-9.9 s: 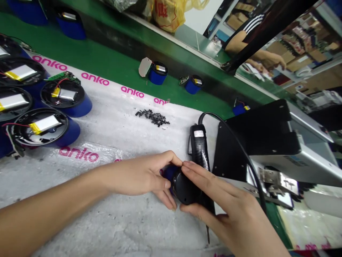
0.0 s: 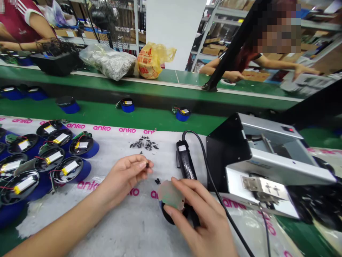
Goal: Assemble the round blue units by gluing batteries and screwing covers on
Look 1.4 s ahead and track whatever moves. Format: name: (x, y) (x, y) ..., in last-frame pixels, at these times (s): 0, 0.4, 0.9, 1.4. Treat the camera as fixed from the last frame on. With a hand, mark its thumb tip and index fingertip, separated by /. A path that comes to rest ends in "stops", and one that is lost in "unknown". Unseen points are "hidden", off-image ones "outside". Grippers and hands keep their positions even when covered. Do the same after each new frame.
round blue unit: (171, 211) (168, 209) stops
round circuit board: (170, 194) (166, 196) (164, 196) (163, 198)
small black plastic piece: (147, 166) (153, 177) (157, 178) (157, 178)
left hand: (151, 163)/(149, 168) (155, 178)/(155, 173) (158, 175)/(158, 191) (157, 176)/(157, 191)

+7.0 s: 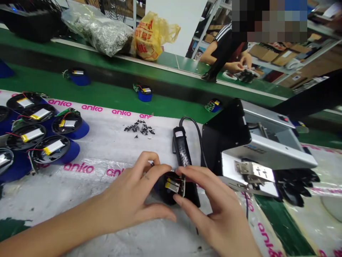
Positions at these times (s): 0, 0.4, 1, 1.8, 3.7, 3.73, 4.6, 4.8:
round blue unit: (168, 188) (169, 189) (172, 188) (167, 186) (169, 188) (168, 187) (165, 190) (167, 194)
round black cover: hidden hidden hidden hidden outside outside (251, 228) (233, 223)
round circuit board: (183, 186) (185, 198) (182, 195) (172, 185) (172, 186) (172, 186) (168, 188) (169, 192)
left hand: (173, 211)/(173, 171) (170, 202)/(174, 185) (173, 180)/(170, 184) (169, 179)/(176, 170) (184, 187)/(169, 174) (184, 187)/(169, 174) (175, 189)/(170, 178) (176, 192)/(168, 186)
right hand: (181, 193)/(177, 174) (181, 204)/(186, 183) (178, 203)/(182, 178) (177, 198)/(170, 184) outside outside (285, 236)/(236, 190) (229, 244)/(248, 214)

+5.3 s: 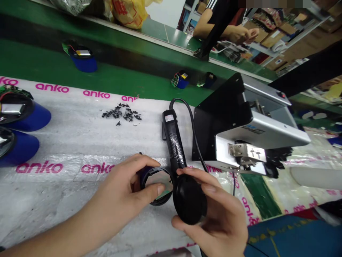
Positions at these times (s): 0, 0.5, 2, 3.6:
round blue unit: (156, 185) (156, 185) (147, 181) (145, 185)
round black cover: (190, 199) (191, 200) (157, 186) (153, 187)
left hand: (165, 184)/(163, 170) (165, 184)/(164, 170) (144, 183)/(163, 167) (155, 209)/(164, 181)
right hand: (178, 216)/(203, 191) (176, 214)/(193, 183) (161, 201)/(154, 173) (163, 201)/(152, 170)

